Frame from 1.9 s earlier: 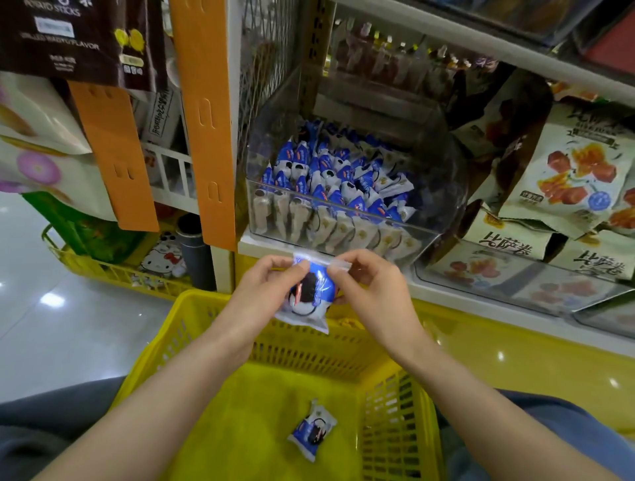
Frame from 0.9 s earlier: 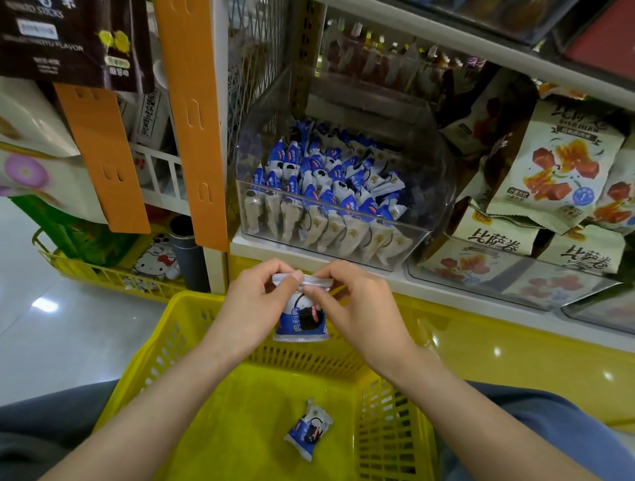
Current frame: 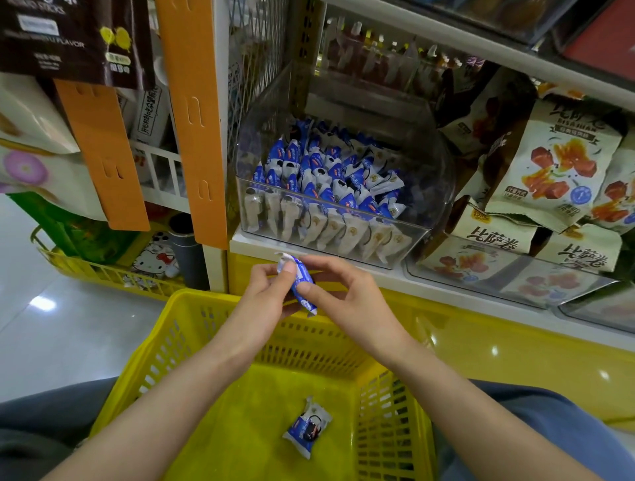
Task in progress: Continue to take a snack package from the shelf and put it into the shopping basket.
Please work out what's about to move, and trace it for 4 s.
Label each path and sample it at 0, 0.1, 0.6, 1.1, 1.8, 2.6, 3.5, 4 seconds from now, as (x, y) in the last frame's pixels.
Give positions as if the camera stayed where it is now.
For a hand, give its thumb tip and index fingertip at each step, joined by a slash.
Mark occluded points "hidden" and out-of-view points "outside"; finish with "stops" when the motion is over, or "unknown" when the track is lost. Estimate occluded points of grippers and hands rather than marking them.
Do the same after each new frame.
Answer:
blue and white cookie packet: (299, 284) (300, 282) (296, 285) (299, 289) (291, 286) (311, 294) (280, 175) (288, 176)
left hand: (290, 258)/(296, 266) (288, 258)/(303, 264) (300, 268)/(313, 271) (302, 275)/(309, 271) (286, 259)/(278, 257) (314, 294)/(312, 270) (284, 174)/(271, 159) (284, 172)/(274, 158)
right hand: (294, 285)/(293, 257) (294, 283)/(301, 259) (303, 277)/(301, 261) (313, 274)/(303, 264) (282, 306)/(288, 267) (323, 262)/(312, 267) (390, 196)/(391, 194) (370, 191)/(384, 189)

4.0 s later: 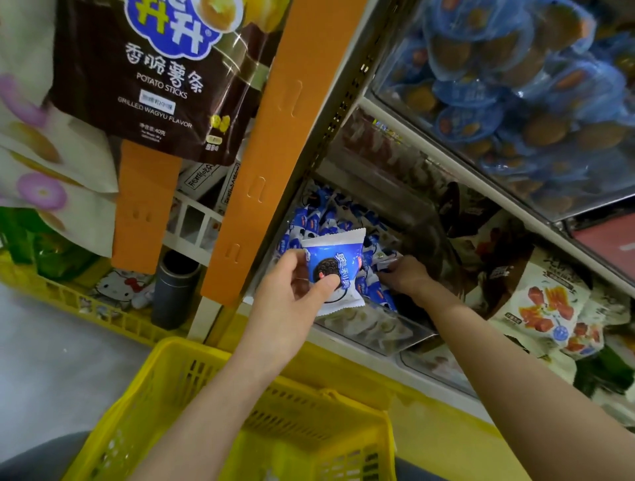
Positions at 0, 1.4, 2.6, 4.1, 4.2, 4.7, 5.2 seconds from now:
blue and white cookie packet: (334, 271) (338, 340) hidden hidden hidden hidden hidden
blue and white cookie packet: (386, 262) hidden (311, 292) (331, 381) (327, 390) (333, 382) (325, 377)
left hand: (333, 268)/(322, 249) (354, 364)/(329, 303) (313, 285)/(302, 259) (339, 358)/(339, 364) (335, 349)/(334, 366) (341, 355)/(338, 361) (320, 344)/(330, 351)
right hand: (375, 272)/(386, 271) (351, 340)/(347, 321) (402, 270)/(403, 262) (345, 348)/(340, 360) (339, 354)/(336, 368) (349, 354)/(351, 363) (313, 404)/(324, 359)

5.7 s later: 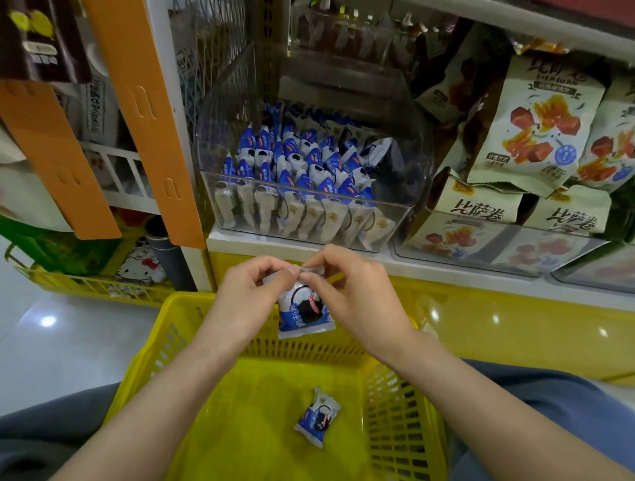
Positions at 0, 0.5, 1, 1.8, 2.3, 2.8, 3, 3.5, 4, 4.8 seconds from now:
blue and white cookie packet: (303, 305) (288, 261) (304, 260) (304, 279) (298, 285) (300, 279) (293, 267) (267, 273) (309, 224) (379, 167)
left hand: (296, 268)/(303, 271) (270, 243)/(296, 260) (284, 253)/(290, 238) (293, 271)/(292, 255) (285, 264)/(278, 270) (283, 284)/(292, 265) (298, 276)/(298, 256) (260, 257)/(276, 252) (274, 212)/(276, 192) (273, 178)/(277, 189)
right hand: (298, 272)/(299, 271) (296, 285)/(297, 281) (308, 265)/(296, 259) (290, 280)/(306, 269) (286, 291)/(303, 280) (289, 283)/(302, 263) (279, 291)/(291, 252) (283, 280)/(282, 269) (320, 221)/(316, 221) (376, 155)/(386, 147)

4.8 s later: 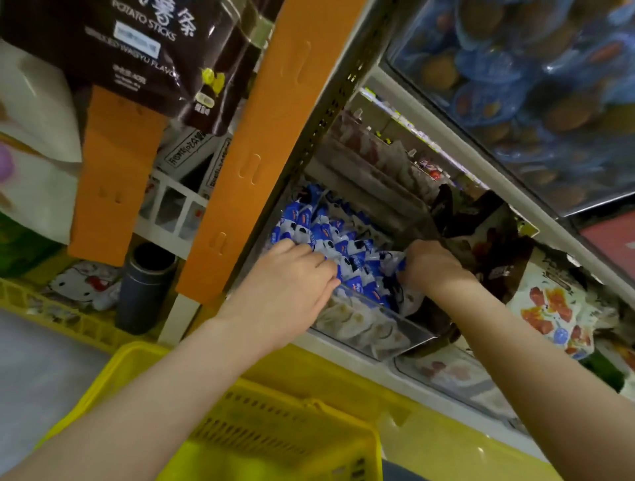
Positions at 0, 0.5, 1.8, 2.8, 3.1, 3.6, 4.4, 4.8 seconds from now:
blue and white cookie packet: hidden hidden hidden hidden hidden hidden (314, 195) (373, 206)
left hand: (338, 275)/(327, 281) (336, 279)/(334, 278) (398, 282)/(388, 278) (319, 274)/(307, 283) (321, 266)/(307, 280) (323, 269)/(316, 279) (298, 290)/(315, 278) (332, 296)/(347, 270)
right hand: (403, 270)/(410, 265) (390, 258)/(391, 263) (405, 255)/(407, 247) (336, 196)/(328, 195) (300, 189)/(295, 195) (302, 196)/(293, 199) (317, 184)/(321, 173) (385, 189)/(401, 184)

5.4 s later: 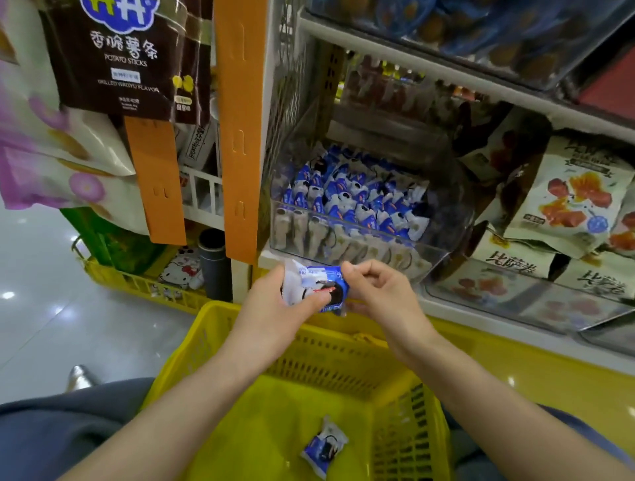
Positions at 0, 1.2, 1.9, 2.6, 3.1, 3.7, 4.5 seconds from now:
blue and white cookie packet: (316, 286) (318, 319) (325, 311) (328, 299) (325, 302) (314, 296) (325, 299)
left hand: (327, 287)/(317, 279) (317, 284)/(319, 301) (328, 312)/(330, 294) (310, 278)/(316, 283) (323, 290)/(331, 283) (328, 291)/(318, 277) (319, 282)/(314, 259)
right hand: (340, 264)/(339, 277) (319, 303)/(315, 294) (337, 297)/(337, 296) (339, 299)/(337, 303) (318, 321)/(318, 299) (313, 314)/(318, 285) (315, 308)/(329, 291)

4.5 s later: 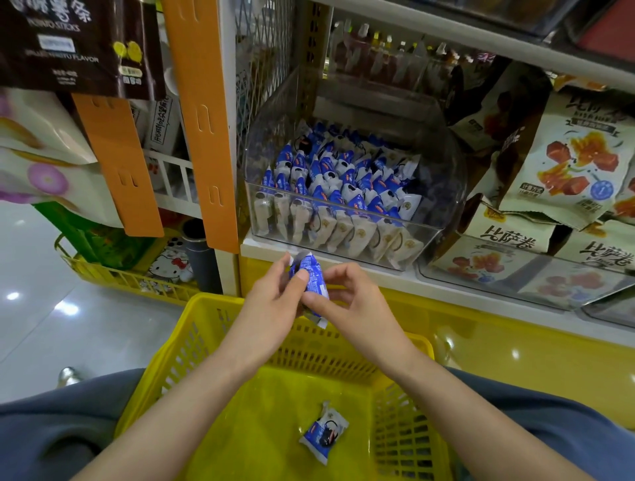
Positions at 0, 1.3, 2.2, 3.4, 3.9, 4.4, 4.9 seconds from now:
blue and white cookie packet: (310, 287) (278, 220) (254, 183) (278, 197) (283, 184) (310, 127) (309, 123)
blue and white cookie packet: hidden hidden hidden (301, 161) (240, 201) (236, 199) (234, 182)
left hand: (302, 269)/(298, 245) (277, 215)/(274, 197) (254, 175)/(249, 159) (265, 199)/(270, 187) (259, 181)/(268, 182) (235, 180)/(240, 164) (236, 163)/(235, 147)
right hand: (298, 297)/(314, 277) (309, 213)/(305, 184) (321, 146)/(339, 157) (302, 182)/(304, 178) (281, 185)/(276, 199) (308, 122)/(312, 135) (303, 122)/(310, 126)

